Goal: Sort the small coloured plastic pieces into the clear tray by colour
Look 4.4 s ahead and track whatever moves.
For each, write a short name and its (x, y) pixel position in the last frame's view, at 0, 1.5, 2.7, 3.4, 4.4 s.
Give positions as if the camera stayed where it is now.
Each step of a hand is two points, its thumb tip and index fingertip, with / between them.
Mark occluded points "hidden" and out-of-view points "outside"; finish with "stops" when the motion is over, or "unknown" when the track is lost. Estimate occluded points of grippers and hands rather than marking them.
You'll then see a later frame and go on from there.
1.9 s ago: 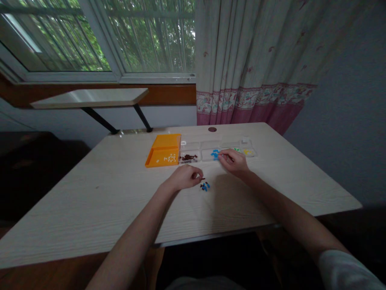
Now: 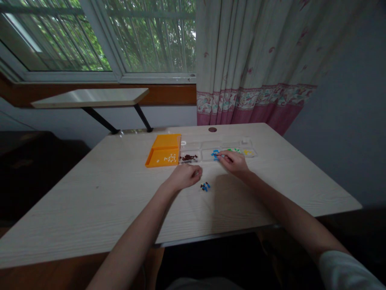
small blue plastic piece: (207, 186) (207, 185) (205, 172) (207, 170) (219, 155)
left hand: (198, 176)/(199, 176) (186, 156)/(184, 157) (202, 174)/(205, 170) (204, 172)/(204, 171) (203, 177)/(203, 178)
right hand: (219, 157)/(218, 156) (210, 190)/(210, 184) (207, 173)/(208, 174) (208, 173)/(208, 170) (217, 158)/(216, 155)

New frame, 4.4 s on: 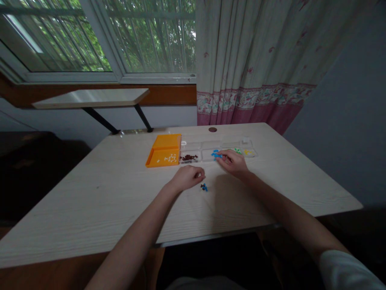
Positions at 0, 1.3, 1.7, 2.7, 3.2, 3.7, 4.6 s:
small brown plastic piece: hidden (207, 169) (202, 163) (187, 155) hidden hidden hidden
small white plastic piece: hidden hidden hidden hidden (207, 168) (202, 161) (200, 159)
left hand: (204, 177)/(203, 178) (207, 171)/(206, 171) (201, 163)/(202, 162) (187, 156)/(186, 155) (204, 171)/(204, 170) (199, 163)/(199, 163) (199, 162)/(199, 160)
right hand: (217, 158)/(216, 155) (209, 171)/(208, 169) (209, 181)/(204, 183) (209, 181)/(207, 182) (209, 170)/(209, 168) (208, 176)/(210, 175) (212, 185)/(204, 186)

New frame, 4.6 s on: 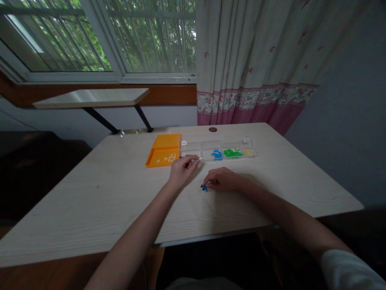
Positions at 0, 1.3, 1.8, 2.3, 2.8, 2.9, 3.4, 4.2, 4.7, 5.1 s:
small blue plastic piece: (204, 186) (207, 169) (207, 168) (206, 169) (215, 159) (218, 156) (219, 155) hidden hidden hidden
small brown plastic piece: hidden hidden hidden (202, 187) (202, 187) (202, 187) (203, 183) (207, 169) (207, 167) (208, 165)
left hand: (199, 162)/(199, 160) (192, 161)/(192, 160) (204, 170)/(204, 170) (203, 171)/(203, 171) (203, 182)/(203, 179) (201, 186)/(202, 183) (200, 186)/(203, 185) (207, 169)/(206, 171) (206, 167)/(205, 170) (205, 168)/(206, 167)
right hand: (212, 185)/(204, 186) (208, 169)/(208, 170) (207, 168)/(207, 170) (208, 171)/(207, 170) (216, 160)/(214, 159) (219, 157)/(217, 156) (220, 156)/(218, 155) (217, 159)/(215, 156) (209, 170)/(209, 167) (210, 168)/(209, 167)

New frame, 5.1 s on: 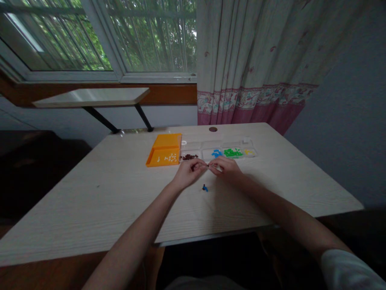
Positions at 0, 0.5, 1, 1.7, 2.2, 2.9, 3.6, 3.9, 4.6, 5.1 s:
small brown plastic piece: (208, 165) (207, 166) (199, 159) (186, 154) hidden hidden hidden hidden hidden hidden
small brown plastic piece: (204, 185) (204, 185) (204, 185) (204, 185) (207, 168) (204, 164) (197, 161) (192, 152) hidden hidden
small blue plastic piece: hidden hidden hidden hidden (207, 189) (207, 189) (206, 187) (206, 186) (207, 166) (207, 167)
left hand: (205, 167)/(206, 167) (204, 167)/(205, 167) (198, 160)/(198, 159) (186, 155)/(185, 156) (204, 169)/(204, 169) (202, 165)/(202, 164) (197, 159)/(197, 158) (191, 155)/(191, 155) (204, 169)/(204, 168) (205, 170)/(206, 169)
right hand: (210, 168)/(209, 166) (209, 170)/(208, 166) (209, 185)/(203, 185) (208, 183)/(205, 185) (209, 170)/(208, 168) (208, 174)/(209, 172) (209, 190)/(208, 188) (209, 188)/(206, 188) (206, 169)/(208, 167) (206, 169)/(208, 167)

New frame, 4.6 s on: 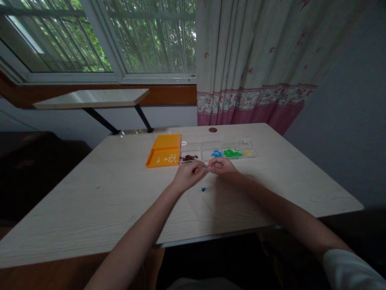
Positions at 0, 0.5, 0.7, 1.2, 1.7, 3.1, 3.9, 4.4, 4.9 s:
small blue plastic piece: (207, 167) (207, 168) (207, 167) (212, 161) (215, 159) hidden hidden hidden hidden
small blue plastic piece: (203, 190) (203, 190) (203, 190) (203, 190) (205, 188) (206, 167) (219, 156) (218, 155) hidden
small white plastic piece: hidden hidden hidden hidden hidden hidden (202, 190) (208, 168) (207, 164)
left hand: (205, 170)/(204, 168) (206, 171)/(206, 170) (204, 169)/(205, 168) (207, 184)/(208, 184) (206, 190)/(209, 190) (208, 170)/(204, 168) (200, 192)/(201, 191) (209, 168)/(207, 170) (208, 164)/(207, 168)
right hand: (207, 170)/(209, 168) (207, 169)/(209, 167) (207, 169)/(208, 168) (213, 162)/(213, 162) (216, 159)/(216, 160) (209, 169)/(207, 168) (220, 158)/(219, 157) (219, 156)/(217, 155) (210, 167)/(208, 166)

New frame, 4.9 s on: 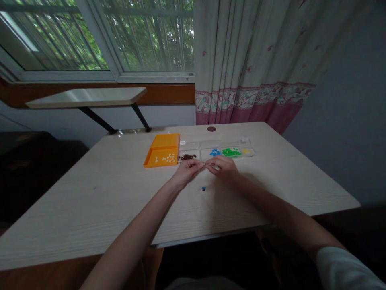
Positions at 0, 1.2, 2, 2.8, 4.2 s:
small blue plastic piece: (204, 188) (204, 188) (204, 188) (204, 186) (206, 165)
left hand: (206, 164)/(205, 167) (204, 166)/(205, 165) (198, 161)/(198, 161) (174, 157)/(174, 156) (202, 172)/(203, 172)
right hand: (207, 166)/(206, 165) (209, 163)/(207, 164) (208, 186)/(204, 185) (208, 185)/(205, 186) (208, 166)/(207, 165)

